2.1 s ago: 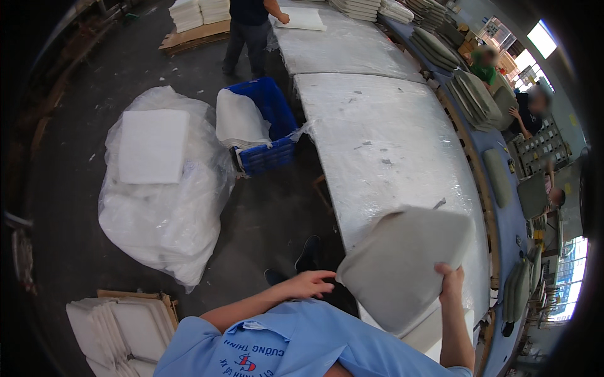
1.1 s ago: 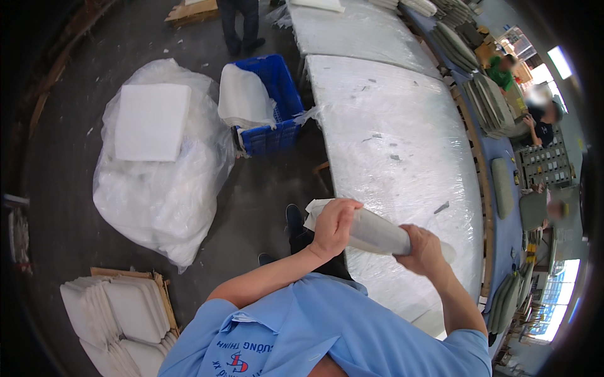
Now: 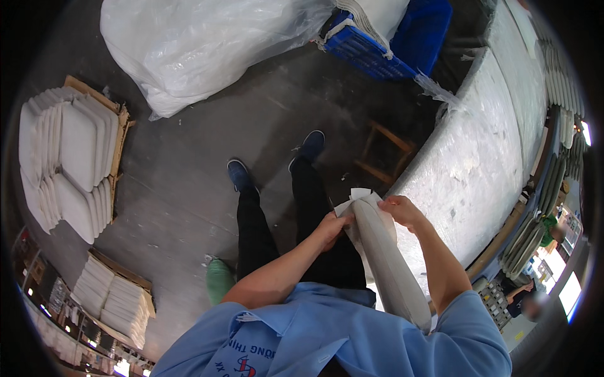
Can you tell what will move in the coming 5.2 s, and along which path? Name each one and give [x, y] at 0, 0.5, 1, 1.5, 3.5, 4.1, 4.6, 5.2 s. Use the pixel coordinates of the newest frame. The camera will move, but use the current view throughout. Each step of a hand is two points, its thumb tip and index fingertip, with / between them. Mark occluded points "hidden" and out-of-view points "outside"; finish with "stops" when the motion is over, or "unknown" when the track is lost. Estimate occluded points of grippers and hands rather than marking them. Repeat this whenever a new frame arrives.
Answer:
light grey fabric-covered cushion: [389, 264] [392, 261] [391, 264] [381, 272] [329, 264] [324, 259] [334, 266] [360, 245]
left hand: [355, 212]/[353, 205] [354, 199]/[359, 203] [346, 195]/[359, 204] [345, 188]/[354, 195] [372, 209]/[378, 188] [375, 204]/[370, 194] [393, 209]/[394, 200] [415, 212]/[418, 209]
right hand: [379, 201]/[382, 204] [375, 187]/[374, 197] [351, 186]/[361, 190] [354, 181]/[352, 181] [382, 236]/[381, 232] [373, 219]/[372, 213] [395, 233]/[394, 227] [407, 225]/[405, 219]

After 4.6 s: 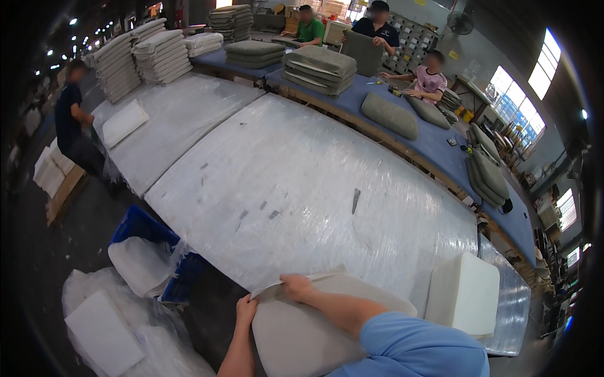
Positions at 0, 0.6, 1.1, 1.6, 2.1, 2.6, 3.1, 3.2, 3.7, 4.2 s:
light grey fabric-covered cushion: [316, 332] [295, 313] [322, 283] [325, 289] [331, 285] [324, 287] [314, 335] [314, 336] [322, 341] [326, 339]
left hand: [260, 294]/[258, 289] [264, 270]/[263, 266] [256, 268]/[255, 271] [256, 270]/[254, 274] [253, 279]/[250, 282] [251, 314]/[260, 309] [263, 315]/[273, 309] stops
right hand: [285, 284]/[283, 282] [284, 267]/[282, 266] [267, 271]/[269, 272] [263, 265]/[265, 267] [256, 279]/[257, 278] [248, 308]/[254, 307] [248, 305]/[255, 304] [249, 306]/[255, 305] [248, 313]/[254, 313] [252, 323]/[257, 315]

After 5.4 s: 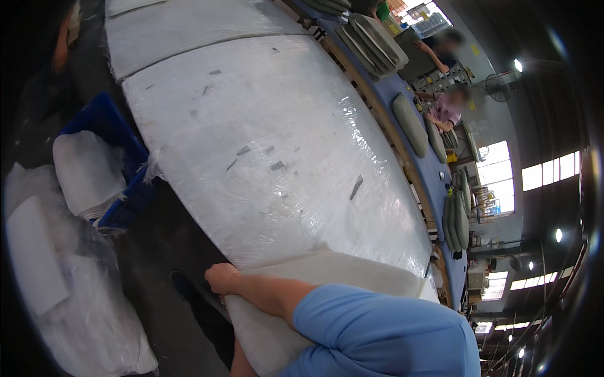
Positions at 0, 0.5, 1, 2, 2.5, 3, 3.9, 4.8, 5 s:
light grey fabric-covered cushion: [288, 332] [307, 281] [300, 314] [309, 300] [349, 256] [349, 255] [358, 255] [378, 278] [367, 279]
left hand: [230, 287]/[241, 281] [226, 288]/[237, 282] [214, 290]/[220, 284] [240, 288]/[250, 288] [256, 179]/[264, 190] [293, 198]/[295, 202] [365, 279]/[395, 253] [373, 307]/[370, 270] [374, 295]/[357, 269]
right hand: [216, 286]/[216, 284] [209, 286]/[208, 283] [302, 270]/[296, 265] [357, 246]/[343, 254] [419, 269]/[394, 259] [405, 258]/[398, 251] [400, 260]/[384, 251] [389, 285]/[373, 272] [372, 283]/[362, 273]

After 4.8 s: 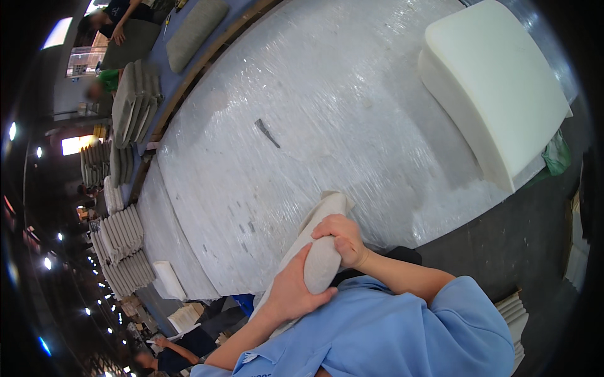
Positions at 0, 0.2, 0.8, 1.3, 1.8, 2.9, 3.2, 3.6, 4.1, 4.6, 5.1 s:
light grey fabric-covered cushion: [313, 256] [314, 260] [331, 265] [324, 259] [302, 276] [260, 291] [256, 285] [259, 289] [267, 301] [269, 306] [276, 282]
left hand: [333, 290]/[311, 244] [326, 275]/[318, 238] [327, 219]/[326, 212] [308, 245]/[310, 237] [259, 305]/[265, 292] [257, 302]/[245, 281] [261, 295]/[240, 280] [256, 301]/[232, 285] [278, 311]/[258, 289] [284, 309]/[270, 288] [292, 265]/[281, 254]
right hand: [337, 239]/[320, 236] [342, 229]/[328, 231] [333, 206]/[331, 212] [329, 212]/[331, 211] [328, 232]/[326, 238] [274, 299]/[253, 274] [264, 293]/[237, 274] [279, 288]/[254, 255] [282, 318]/[257, 287] [272, 324]/[250, 304] [269, 316]/[242, 302]

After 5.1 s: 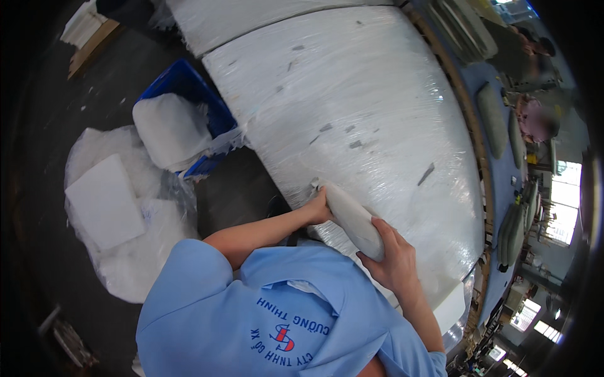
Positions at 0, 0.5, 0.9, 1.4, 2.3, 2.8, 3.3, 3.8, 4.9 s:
light grey fabric-covered cushion: [354, 221] [413, 246] [425, 252] [424, 243] [423, 231] [429, 232] [429, 228] [428, 225] [424, 218]
left hand: [340, 213]/[334, 186] [419, 221]/[419, 211] [432, 231]/[438, 220] [406, 253]/[412, 226] [419, 224]/[417, 209] [432, 239]/[426, 208] [441, 215]/[437, 197] [448, 202]/[444, 191] [474, 184]/[467, 177]
right hand: [363, 255]/[377, 219] [424, 271]/[433, 250] [441, 270]/[447, 245] [424, 271]/[426, 245] [422, 250]/[427, 231] [422, 249]/[437, 231] [446, 238]/[447, 220] [452, 228]/[454, 214] [474, 208]/[471, 193]

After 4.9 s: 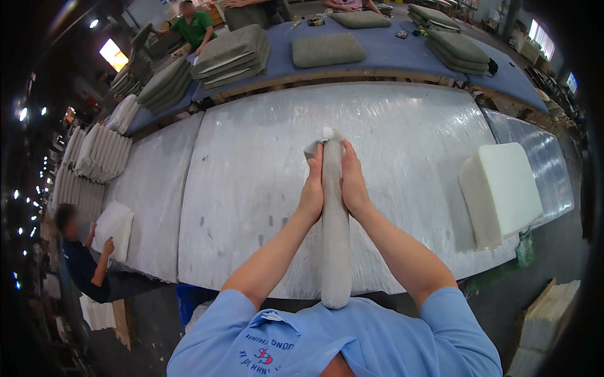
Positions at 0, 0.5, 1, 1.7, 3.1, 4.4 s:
light grey fabric-covered cushion: [334, 221] [341, 220] [348, 214] [341, 216] stops
left hand: [312, 158]/[324, 147] [319, 139]/[323, 130] [330, 122]/[332, 115] [339, 109]/[344, 112] [335, 165]/[329, 154] [336, 243]/[323, 214]
right hand: [350, 155]/[347, 143] [356, 142]/[356, 133] [361, 135]/[362, 127] [347, 117]/[352, 113] [360, 175]/[360, 157] [347, 238]/[355, 208]

